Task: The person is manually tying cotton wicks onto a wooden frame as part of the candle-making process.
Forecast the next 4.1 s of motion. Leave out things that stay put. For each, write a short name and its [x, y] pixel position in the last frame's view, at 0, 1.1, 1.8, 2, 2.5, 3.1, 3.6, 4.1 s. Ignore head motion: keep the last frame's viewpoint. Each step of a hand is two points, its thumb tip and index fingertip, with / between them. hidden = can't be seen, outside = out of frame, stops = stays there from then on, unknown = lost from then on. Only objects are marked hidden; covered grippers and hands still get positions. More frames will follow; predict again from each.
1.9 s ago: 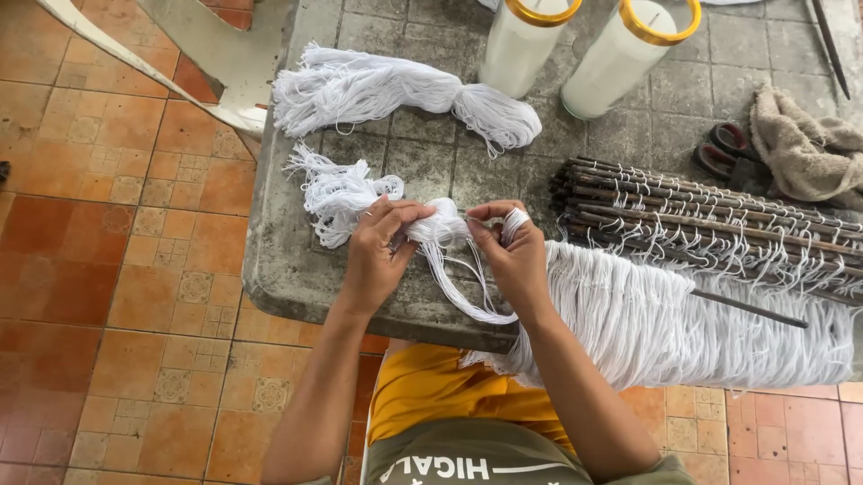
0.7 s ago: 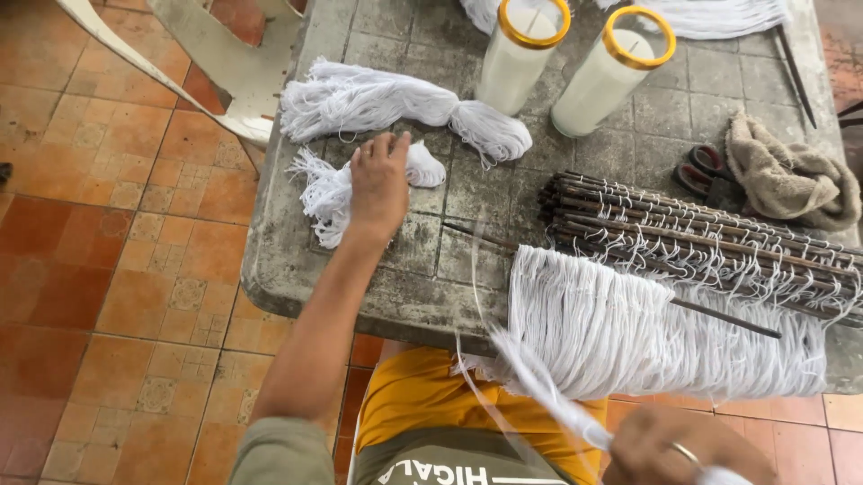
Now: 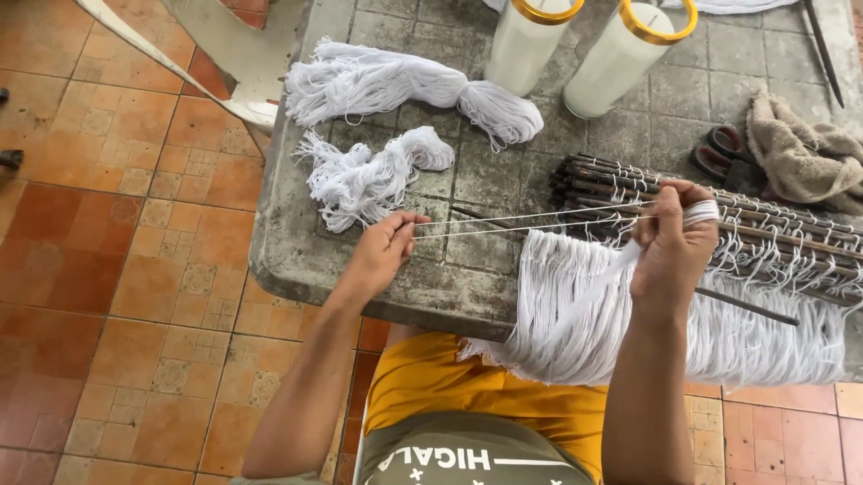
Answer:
looped bunch of knotted white wicks: [634, 249] [491, 227] [473, 231] [473, 230] [462, 236] [615, 220] [522, 222] [549, 237]
single white cotton wick: [519, 222] [441, 240] [418, 245] [419, 247] [431, 243] [460, 210] [464, 227] [478, 247]
left hand: [409, 226]/[428, 222] [416, 246]/[413, 242] [388, 247]/[384, 249] [388, 250]/[383, 254] [425, 243]/[422, 246] [344, 196]/[346, 202] [447, 233]/[443, 236] [457, 226]/[458, 231]
right hand: [666, 190]/[668, 187] [459, 252]/[469, 240] [449, 245]/[459, 248] [448, 246]/[458, 249] [429, 258]/[429, 247] [578, 220]/[592, 227] [480, 232]/[483, 227] [557, 209]/[507, 216]

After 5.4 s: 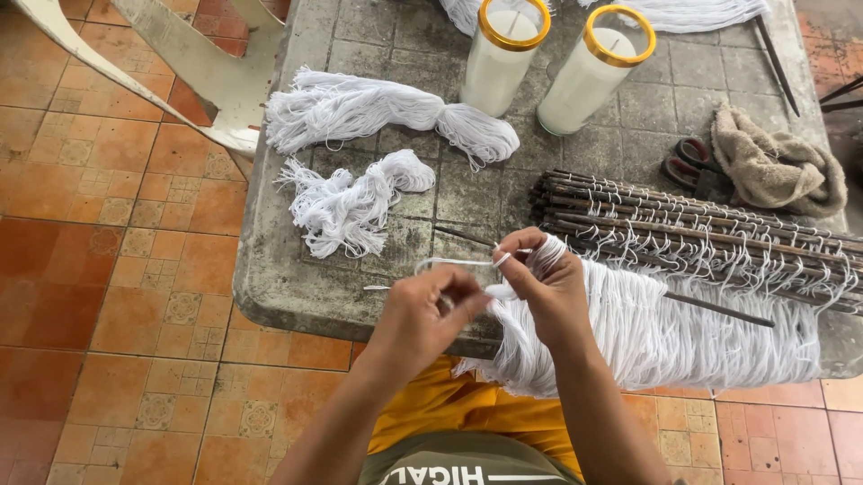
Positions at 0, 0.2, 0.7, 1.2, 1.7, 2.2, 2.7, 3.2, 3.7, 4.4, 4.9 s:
looped bunch of knotted white wicks: [547, 252] [548, 256] [538, 255] [519, 255] [529, 261] [522, 250] [542, 258] [539, 256] [511, 262] [526, 241] [508, 265]
single white cotton wick: [456, 261] [485, 271] [491, 256] [470, 270] [464, 260] [467, 275] [494, 248] [476, 253] [463, 257] [472, 263] [465, 259]
left hand: [481, 304]/[479, 301] [493, 278]/[483, 269] [481, 259]/[484, 269] [465, 246]/[467, 253] [442, 240]/[448, 255] [471, 252]/[469, 262] [468, 259]/[465, 245] [455, 255]/[463, 263] [464, 264]/[476, 275] [465, 269]/[464, 275] [435, 267]/[436, 295]
right hand: [495, 257]/[501, 255] [491, 263]/[499, 257] [486, 268]/[493, 260] [492, 259]/[487, 260] [480, 263]/[481, 263] [473, 277]/[472, 249] [490, 259]/[489, 258] [489, 258]/[494, 255] [473, 261]/[477, 261] [493, 246]/[496, 253] [527, 226]/[523, 235]

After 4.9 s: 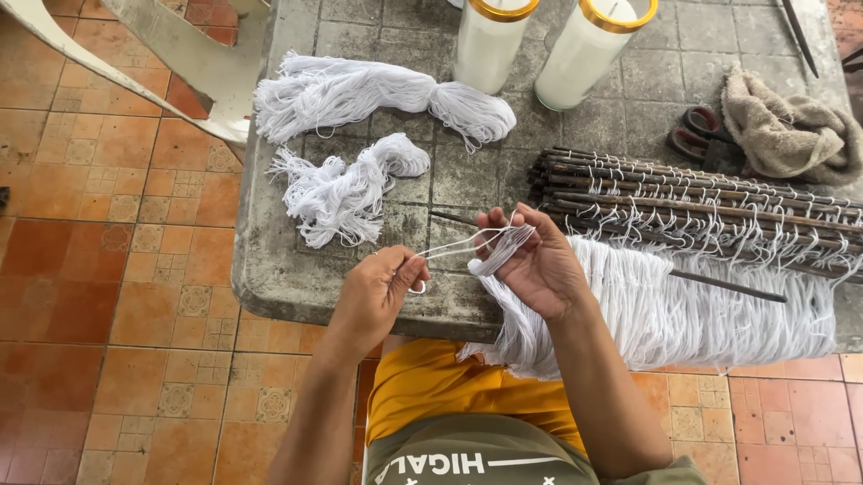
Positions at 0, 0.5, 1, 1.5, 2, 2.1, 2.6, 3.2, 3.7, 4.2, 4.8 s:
tangled bundle of white cotton wicks: [348, 187] [348, 187] [348, 187] [331, 199] [318, 212] [317, 212] [325, 215] [325, 217] [327, 214] [328, 211] [327, 196]
looped bunch of knotted white wicks: [502, 251] [531, 241] [508, 266] [551, 319] [459, 228] [458, 229] [467, 226] [469, 229] [469, 230] [476, 226] [542, 317]
single white cotton wick: [456, 247] [454, 262] [386, 280] hidden hidden hidden hidden hidden hidden hidden hidden
single white cotton wick: hidden hidden hidden hidden hidden hidden hidden hidden hidden [434, 226] [477, 250]
left hand: [424, 257]/[427, 285] [400, 289]/[398, 316] [492, 306]/[501, 293] [394, 205]/[393, 177] [374, 226]/[385, 211] [374, 228]/[385, 214] [383, 234]/[399, 199] [416, 226]/[417, 216] [407, 233]/[408, 223] [397, 228]/[402, 225] [393, 182]/[388, 177]
right hand: [520, 209]/[516, 219] [581, 187]/[573, 188] [549, 218]/[522, 215] [692, 313]/[662, 356] [412, 232]/[421, 219] [407, 233]/[415, 224] [420, 226]/[426, 226] [426, 226]/[430, 227] [436, 226]/[437, 229] [448, 223]/[448, 226] [573, 306]/[582, 308]

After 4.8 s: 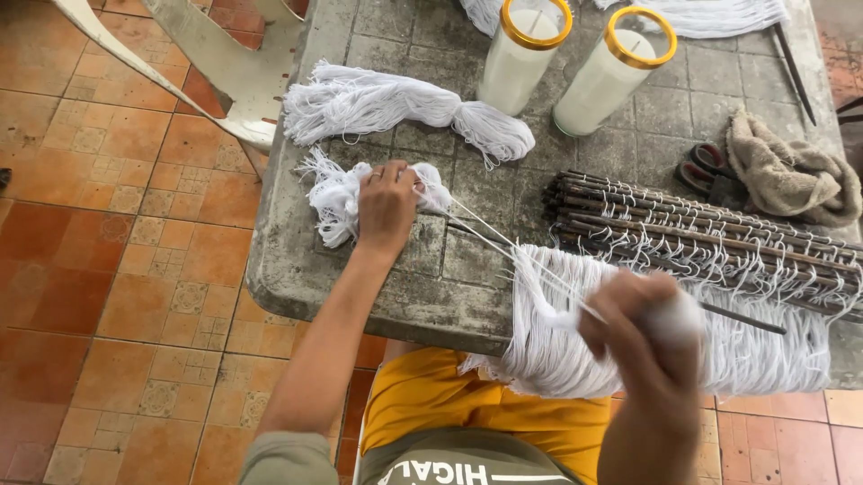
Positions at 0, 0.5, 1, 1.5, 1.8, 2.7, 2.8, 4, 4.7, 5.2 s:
tangled bundle of white cotton wicks: [353, 197] [373, 194] stops
looped bunch of knotted white wicks: [573, 321] [543, 258] [632, 219] [578, 252] [601, 278] [512, 244] [501, 254] [499, 255] [507, 275] [510, 277]
single white cotton wick: [512, 253] [480, 379] [488, 232] [494, 238] [490, 231] [443, 243] [442, 249] [459, 262] stops
left hand: [416, 189]/[412, 184] [456, 225]/[474, 203] [441, 235]/[457, 221] [462, 248]/[482, 233] [406, 235]/[422, 231] [442, 260]/[441, 268] [458, 251]/[469, 261] [457, 269]/[459, 274] [417, 257]/[425, 262] [415, 258]/[420, 259]
right hand: [603, 312]/[613, 313] [486, 259]/[497, 254] [575, 202]/[587, 203] [593, 195]/[590, 196] [601, 209]/[610, 206] [476, 247]/[476, 254] [466, 261]/[466, 268] [474, 254]/[471, 245] [518, 222]/[517, 209] [533, 214]/[521, 210]

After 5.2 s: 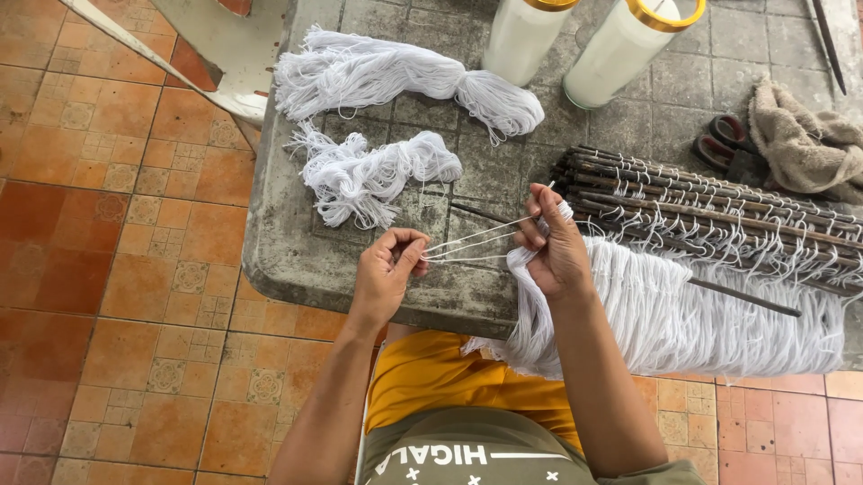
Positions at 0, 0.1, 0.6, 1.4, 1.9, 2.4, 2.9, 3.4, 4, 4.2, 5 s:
looped bunch of knotted white wicks: [520, 260] [521, 261] [512, 259] [530, 239] [561, 234] [589, 229] [576, 242] [585, 232] [557, 230] [570, 234] [642, 214]
single white cotton wick: [472, 242] [470, 242] [466, 238] [485, 234] [500, 226] [478, 208] [495, 219] [512, 229] [504, 244] [509, 221] [440, 203]
left hand: [421, 241]/[426, 241] [415, 238]/[421, 238] [440, 235]/[431, 225] [480, 238]/[471, 235] [447, 250]/[446, 232] [351, 214]/[355, 198] [423, 229]/[419, 211] [505, 237]/[506, 240] [512, 245]/[513, 245] [464, 239]/[470, 218] [284, 183]/[288, 188]
right hand: [547, 193]/[534, 188] [545, 195]/[532, 190] [510, 209]/[500, 211] [487, 236]/[473, 225] [562, 191]/[548, 194] [625, 177]/[623, 186] [582, 200]/[581, 209] [535, 227]/[525, 217] [514, 238]/[502, 229] [586, 192]/[579, 197] [618, 211]/[602, 211]

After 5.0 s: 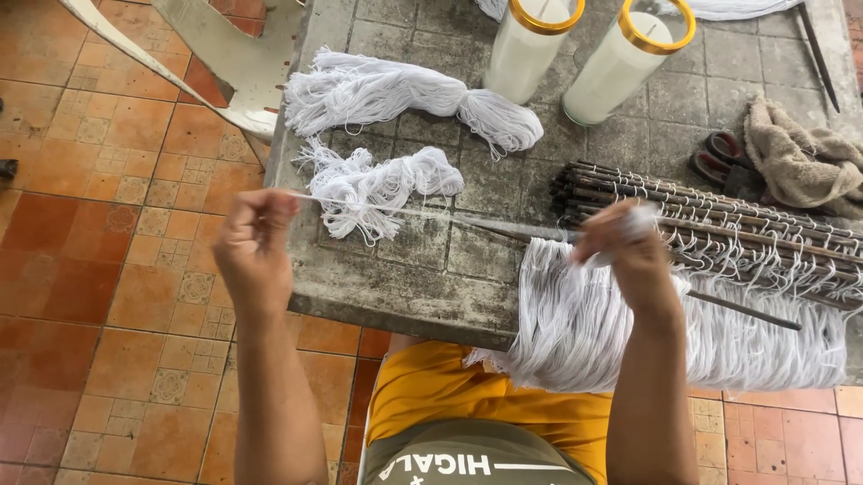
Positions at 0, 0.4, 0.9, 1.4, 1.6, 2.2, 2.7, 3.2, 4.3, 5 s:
looped bunch of knotted white wicks: [634, 226] [505, 236] [533, 254] [555, 242] [558, 239] [540, 242] [527, 244] [524, 244] [521, 257] [537, 265]
single white cotton wick: [438, 216] [455, 242] [457, 258] [451, 249] [510, 244] [499, 237] [481, 254] [485, 255] [467, 266] hidden
left hand: [290, 196]/[294, 200] [447, 237]/[452, 240] [490, 279]/[491, 272] [492, 254]/[489, 246] [512, 280]/[502, 270] [497, 235]/[496, 236] [465, 237]/[477, 247] [479, 245]/[474, 259] [518, 266]/[506, 252] [475, 262]/[483, 267]
right hand: [611, 224]/[596, 224] [452, 255]/[454, 245] [467, 280]/[469, 269] [499, 245]/[503, 241] [504, 237]/[510, 234] [509, 239]/[504, 252] [500, 241]/[493, 253] [498, 248]/[481, 247] [538, 225]/[527, 248] [687, 233]/[655, 230]

